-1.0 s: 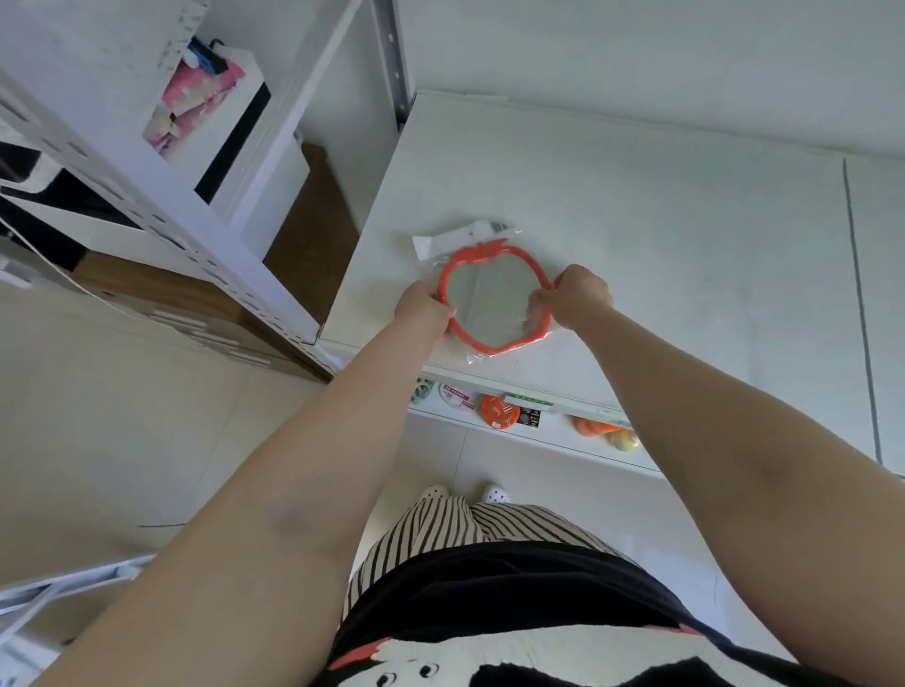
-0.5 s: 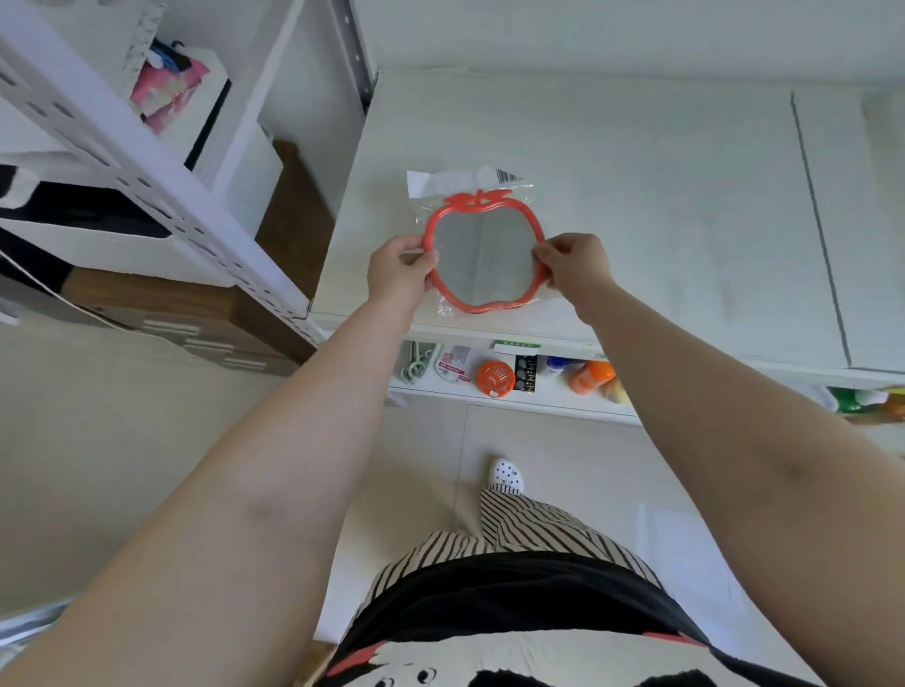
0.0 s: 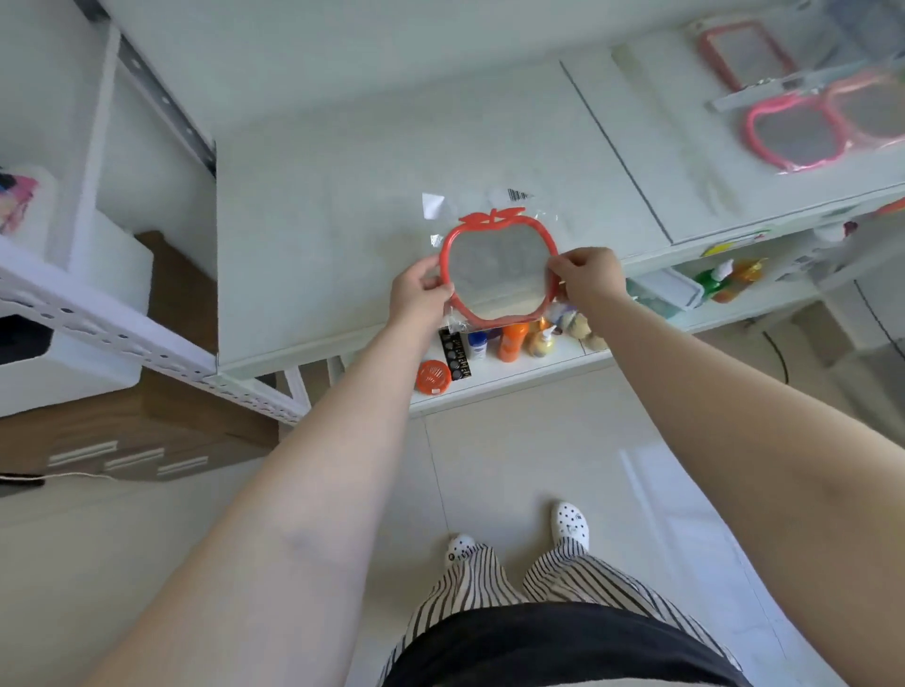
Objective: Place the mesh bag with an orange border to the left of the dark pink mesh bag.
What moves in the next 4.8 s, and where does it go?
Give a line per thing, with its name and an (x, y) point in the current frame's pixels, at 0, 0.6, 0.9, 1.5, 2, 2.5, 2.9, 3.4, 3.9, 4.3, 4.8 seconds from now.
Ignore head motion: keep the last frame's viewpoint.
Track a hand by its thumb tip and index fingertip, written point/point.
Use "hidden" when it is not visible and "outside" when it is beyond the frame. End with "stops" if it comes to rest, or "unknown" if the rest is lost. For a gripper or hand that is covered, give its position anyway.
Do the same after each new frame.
orange-rimmed apple-shaped mirror in clear bag: (498, 269) (737, 198) (787, 167) (818, 106) (782, 116) (743, 142) (726, 140) (720, 146) (714, 149) (711, 152) (707, 155)
left hand: (450, 289)/(448, 258) (661, 214)/(654, 192) (708, 186)/(706, 164) (741, 129)/(747, 110) (720, 145)/(726, 125) (693, 163)/(689, 162) (677, 159)/(673, 151) (665, 174)/(680, 161) (711, 152)/(682, 120) (711, 164)/(682, 121) (813, 149)/(784, 110)
right hand: (559, 265)/(551, 279) (798, 208)/(783, 207) (841, 179)/(826, 181) (869, 120)/(856, 127) (815, 121)/(816, 123) (781, 145)/(794, 140) (762, 143)/(773, 139) (752, 148)/(755, 142) (729, 122)/(726, 96) (719, 138)/(717, 103) (830, 122)/(835, 93)

